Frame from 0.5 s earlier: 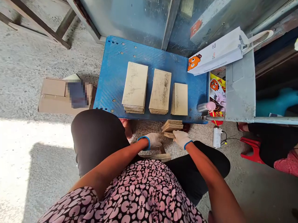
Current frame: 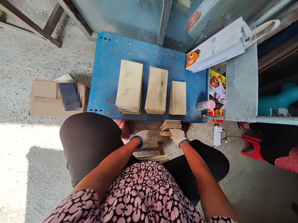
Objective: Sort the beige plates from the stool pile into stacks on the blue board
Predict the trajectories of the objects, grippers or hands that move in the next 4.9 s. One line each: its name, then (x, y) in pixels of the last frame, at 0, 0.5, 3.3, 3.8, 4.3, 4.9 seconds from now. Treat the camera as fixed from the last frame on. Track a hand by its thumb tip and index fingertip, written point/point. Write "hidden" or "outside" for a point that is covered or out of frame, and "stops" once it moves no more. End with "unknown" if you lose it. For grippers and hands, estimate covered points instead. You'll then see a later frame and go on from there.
bunch of beige plates: (178, 98) (178, 98) (193, 109) (186, 134) (182, 146) (166, 147)
right hand: (171, 137)/(170, 134) (179, 118)/(178, 118) (202, 108)/(196, 112) (202, 134)/(199, 130) (181, 152)/(180, 138) (170, 152)/(172, 146)

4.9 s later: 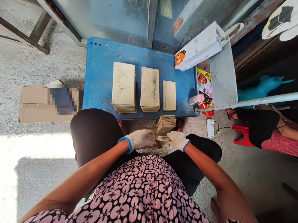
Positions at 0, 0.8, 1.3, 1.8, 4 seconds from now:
bunch of beige plates: (163, 138) (162, 133) (163, 130) hidden hidden
bunch of beige plates: (169, 95) (169, 95) (169, 95) (170, 93) (174, 107)
left hand: (154, 144)/(154, 136) (153, 141)/(152, 135) (159, 139)/(159, 137) (168, 112)/(166, 109) (175, 97)/(173, 95)
right hand: (168, 145)/(169, 139) (164, 137)/(166, 134) (166, 124)/(166, 125) (177, 106)/(176, 105) (187, 114)/(178, 115)

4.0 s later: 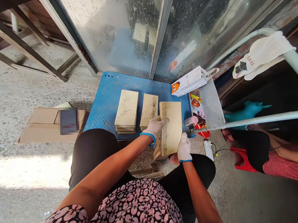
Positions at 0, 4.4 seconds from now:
bunch of beige plates: (171, 128) (158, 161)
left hand: (171, 119)/(170, 117) (51, 171)/(50, 168)
right hand: (183, 135)/(176, 135) (157, 147)/(159, 146)

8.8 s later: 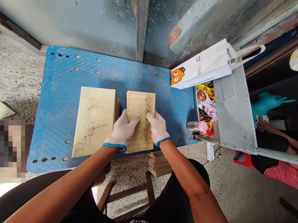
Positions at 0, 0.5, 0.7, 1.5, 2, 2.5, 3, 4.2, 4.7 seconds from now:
bunch of speckled beige plates: (141, 121) (141, 126) (139, 129) (151, 153) (148, 166) (121, 183) (122, 173) (131, 170) hidden
left hand: (139, 119)/(135, 112) (143, 122)/(141, 114) (144, 127)/(142, 118) (144, 175)/(145, 160) (134, 188)/(144, 165) (115, 179)/(128, 160) (107, 180)/(122, 164) (122, 166)/(126, 155) (132, 145)/(130, 135)
right hand: (147, 113)/(147, 109) (150, 117)/(149, 113) (149, 122)/(148, 117) (156, 165)/(149, 143) (148, 178)/(148, 159) (135, 186)/(136, 172) (136, 172)/(137, 161) (134, 169)/(133, 160) (153, 132)/(159, 123)

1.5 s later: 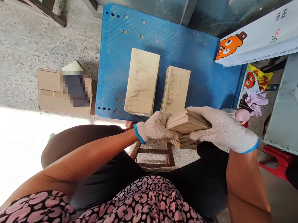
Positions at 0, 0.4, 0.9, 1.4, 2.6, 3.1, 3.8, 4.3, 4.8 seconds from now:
bunch of speckled beige plates: (187, 121) (181, 133) (155, 139) (154, 133) (160, 134) hidden hidden hidden hidden
bunch of beige plates: (176, 90) (176, 90) (176, 90) (176, 90) (176, 90) (176, 90) (175, 95) stops
left hand: (179, 138)/(178, 127) (168, 145)/(176, 131) (155, 133)/(165, 122) (150, 132)/(159, 124) (159, 126)/(161, 119) (168, 112)/(166, 103) (173, 99)/(169, 95) (175, 101)/(168, 94) (175, 101)/(171, 96)
right hand: (192, 133)/(187, 112) (180, 142)/(181, 128) (163, 146)/(164, 136) (162, 137)/(164, 129) (163, 133)/(162, 127) (186, 106)/(192, 100) (180, 97)/(177, 96) (179, 98)/(177, 98) (180, 94)/(179, 95)

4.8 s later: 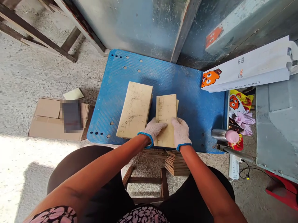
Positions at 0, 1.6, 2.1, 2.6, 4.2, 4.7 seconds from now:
bunch of beige plates: (166, 121) (182, 157) (158, 180) (153, 166) (154, 160) hidden
left hand: (167, 125)/(164, 120) (174, 173)/(174, 168) unknown
right hand: (172, 119)/(172, 118) (187, 166)/(182, 150) (163, 191)/(162, 176) (157, 174)/(159, 166) (178, 131)/(180, 126) (172, 123)/(172, 123)

